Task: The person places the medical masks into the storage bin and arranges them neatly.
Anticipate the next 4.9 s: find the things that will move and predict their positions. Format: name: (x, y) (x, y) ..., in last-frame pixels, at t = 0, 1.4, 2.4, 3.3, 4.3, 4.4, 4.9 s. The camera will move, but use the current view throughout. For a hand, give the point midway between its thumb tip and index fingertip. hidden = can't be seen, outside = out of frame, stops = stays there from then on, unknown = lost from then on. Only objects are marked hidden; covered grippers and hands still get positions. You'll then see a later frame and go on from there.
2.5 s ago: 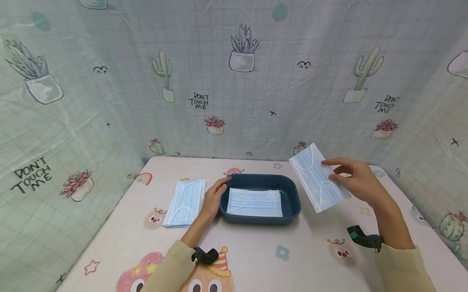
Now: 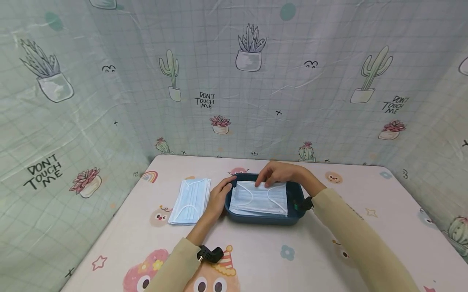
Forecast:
right hand: (259, 186) (258, 192) (259, 191) (287, 173) (305, 163) (304, 163) (294, 171)

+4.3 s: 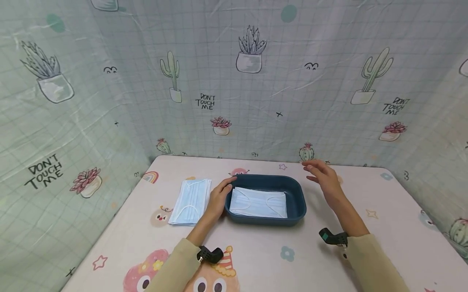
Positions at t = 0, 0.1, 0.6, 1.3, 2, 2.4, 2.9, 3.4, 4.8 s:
left hand: (232, 181) (232, 181) (232, 181) (232, 181) (232, 181) (226, 176) (190, 170) (180, 186) (182, 198)
right hand: (305, 163) (304, 164) (294, 172) (288, 178) (289, 178) unknown

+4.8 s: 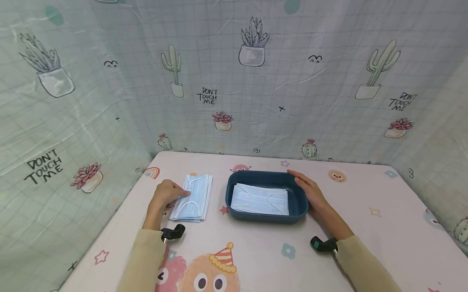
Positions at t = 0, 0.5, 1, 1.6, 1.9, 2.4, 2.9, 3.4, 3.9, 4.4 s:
light blue medical mask: (192, 197) (192, 197) (192, 197) (192, 197) (191, 197) (191, 197) (191, 196) (191, 195) (192, 189) (202, 177)
left hand: (182, 195) (180, 193) (182, 191) (182, 191) (182, 184) (185, 185) (181, 177) (183, 178) (184, 180) (195, 168)

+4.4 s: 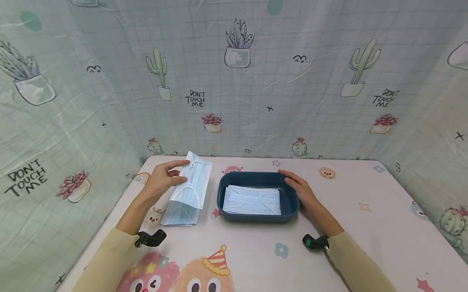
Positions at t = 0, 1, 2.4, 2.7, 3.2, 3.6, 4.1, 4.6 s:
light blue medical mask: (192, 180) (244, 172) (253, 197) stops
left hand: (186, 171) (241, 161) (254, 186) (253, 186) (252, 184) (251, 186) (251, 182) (229, 171)

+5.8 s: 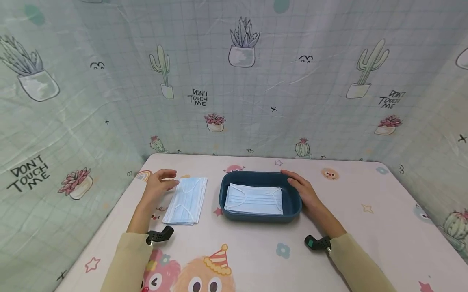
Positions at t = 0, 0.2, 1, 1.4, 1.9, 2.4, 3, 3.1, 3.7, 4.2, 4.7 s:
light blue medical mask: (186, 200) (186, 200) (186, 200) (186, 200) (186, 200) (186, 197) (185, 193) (186, 191) (187, 189) (183, 185) (185, 175)
left hand: (174, 177) (174, 181) (177, 186) (177, 187) (179, 188) (177, 185) (178, 186) (178, 186) (178, 185) (176, 177) (179, 167)

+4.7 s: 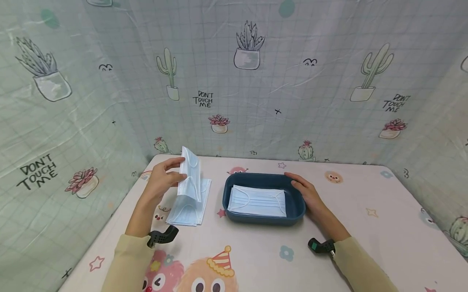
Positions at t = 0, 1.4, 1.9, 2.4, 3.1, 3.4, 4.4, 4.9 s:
light blue medical mask: (189, 175) (229, 171) (246, 171) (257, 185) (260, 200) stops
left hand: (183, 167) (224, 165) (244, 165) (257, 176) (261, 190) (262, 194) (256, 190) (255, 191)

